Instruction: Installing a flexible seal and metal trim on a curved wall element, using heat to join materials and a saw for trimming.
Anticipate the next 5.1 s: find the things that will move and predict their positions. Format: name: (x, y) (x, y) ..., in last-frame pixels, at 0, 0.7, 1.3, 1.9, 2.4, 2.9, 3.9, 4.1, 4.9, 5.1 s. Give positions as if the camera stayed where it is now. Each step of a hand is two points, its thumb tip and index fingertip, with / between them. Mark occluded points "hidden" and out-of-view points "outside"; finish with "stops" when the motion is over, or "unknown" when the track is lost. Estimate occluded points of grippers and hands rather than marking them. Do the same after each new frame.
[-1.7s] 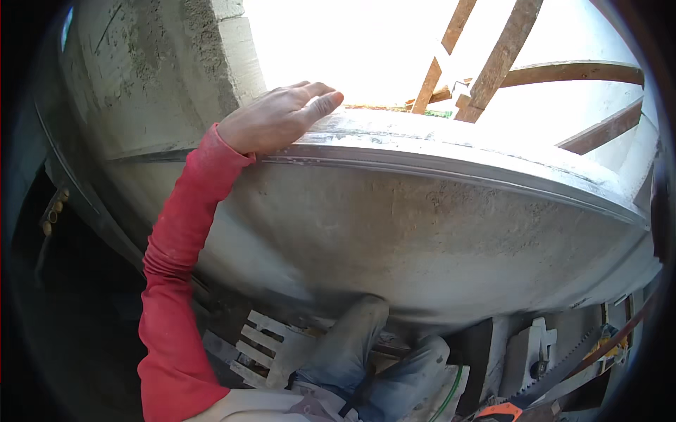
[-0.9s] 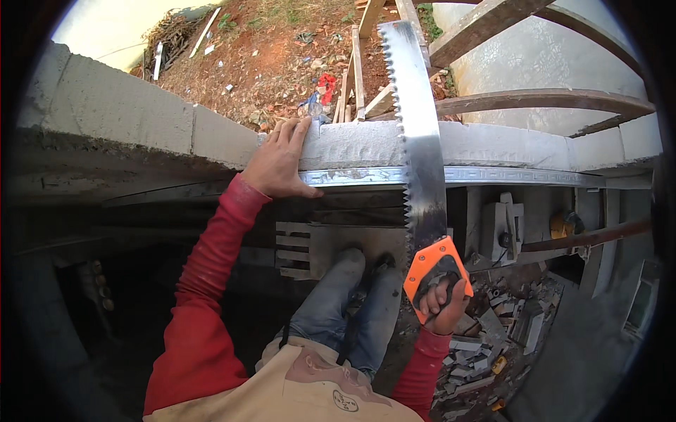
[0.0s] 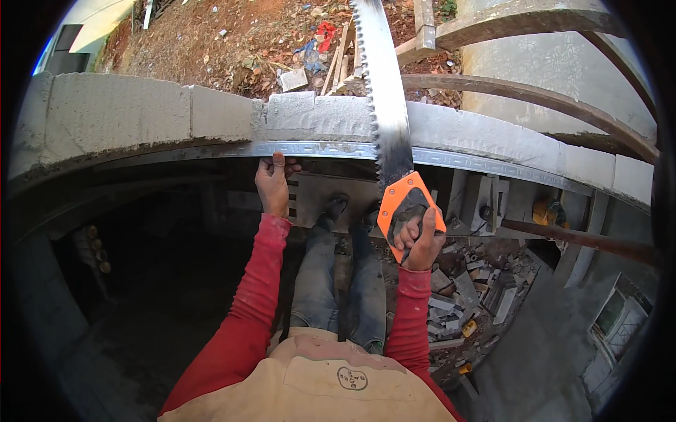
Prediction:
hand saw with orange handle: (394, 142) (365, 116) (325, 111) (348, 128) (328, 122) (404, 174) (304, 150) (318, 148) (372, 208) (361, 170)
small white concrete block piece: (292, 107) (292, 107) (292, 107) (292, 107) (292, 107) (291, 102) (299, 101) (303, 99) (300, 64) hidden
left hand: (277, 151)/(284, 156) (278, 150)/(284, 155) (280, 152)/(285, 157) (283, 148)/(288, 154) (282, 147)/(288, 156) (299, 110)/(287, 91) (299, 157)/(292, 116) (299, 157)/(294, 117) (305, 69)/(296, 48) (285, 184)/(286, 192)
right hand: (433, 215)/(422, 208) (415, 188)/(404, 187) (386, 177)/(377, 183) (397, 194)/(387, 196) (390, 179)/(381, 193) (444, 252)/(432, 258) (359, 200)/(350, 209) (356, 201)/(348, 215) (396, 260)/(380, 277) (388, 215)/(372, 238)

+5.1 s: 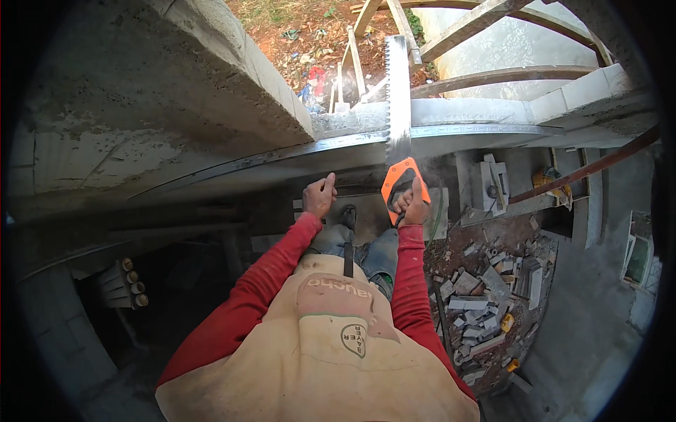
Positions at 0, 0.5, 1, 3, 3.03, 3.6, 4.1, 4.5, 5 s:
hand saw with orange handle: (400, 135) (398, 161) (448, 269) (485, 182) stops
small steel hammer: hidden hidden hidden (415, 216) (416, 212) (382, 132) (375, 132) (381, 136) (376, 133)
left hand: (335, 179)/(335, 189) (334, 194)/(331, 174) (324, 176)/(313, 144) (306, 196)/(303, 199) (298, 186)/(299, 192) (276, 146)/(316, 143) (283, 142)/(322, 133) (287, 138)/(318, 139) (286, 139)/(315, 140)
right hand: (420, 178)/(412, 201) (427, 235)/(416, 251) (434, 310)/(423, 309) (407, 232)/(407, 235) (408, 227)/(402, 233) (384, 149)/(376, 166) (372, 145)/(368, 160) (365, 149)/(359, 162) (367, 149)/(362, 160)

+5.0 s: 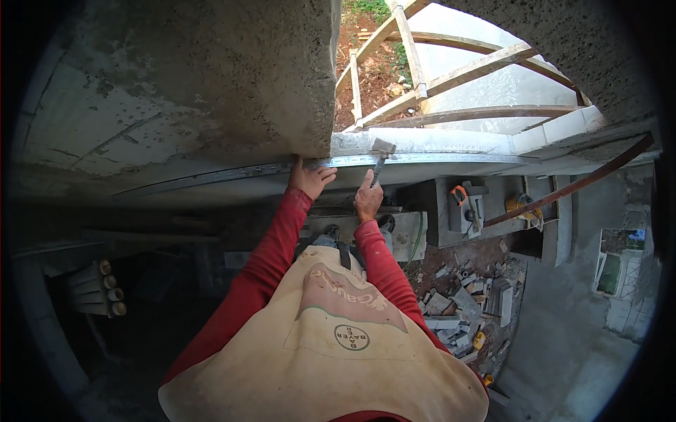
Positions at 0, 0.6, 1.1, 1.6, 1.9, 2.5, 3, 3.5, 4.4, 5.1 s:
small steel hammer: (381, 157) (380, 159) (379, 158) (370, 156) (370, 159) (363, 158) (357, 158) (361, 158) (354, 158) (351, 155)
right hand: (373, 171)/(366, 181) (367, 173)/(361, 184) (364, 171)/(355, 182) (361, 173)/(355, 183) (364, 174)/(356, 187) (357, 174)/(351, 186) (349, 175)/(344, 185) (347, 173)/(342, 186) (350, 174)/(347, 186) (343, 170)/(339, 183)

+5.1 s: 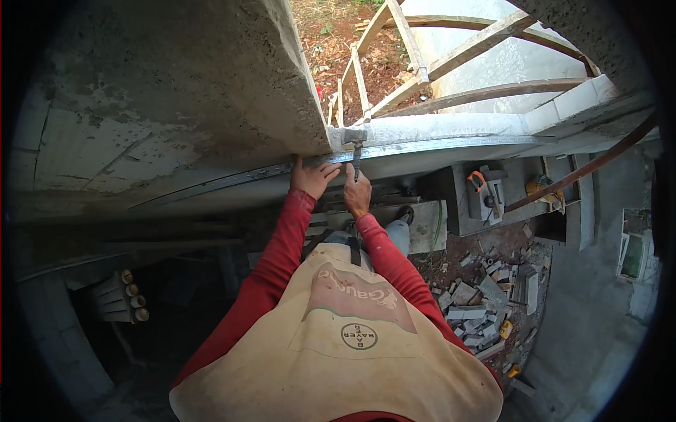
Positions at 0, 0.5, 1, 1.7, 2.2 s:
right hand: (349, 163)/(347, 175) (352, 157)/(347, 169) (348, 155)/(347, 167) (350, 164)/(348, 176) (365, 168)/(359, 178)

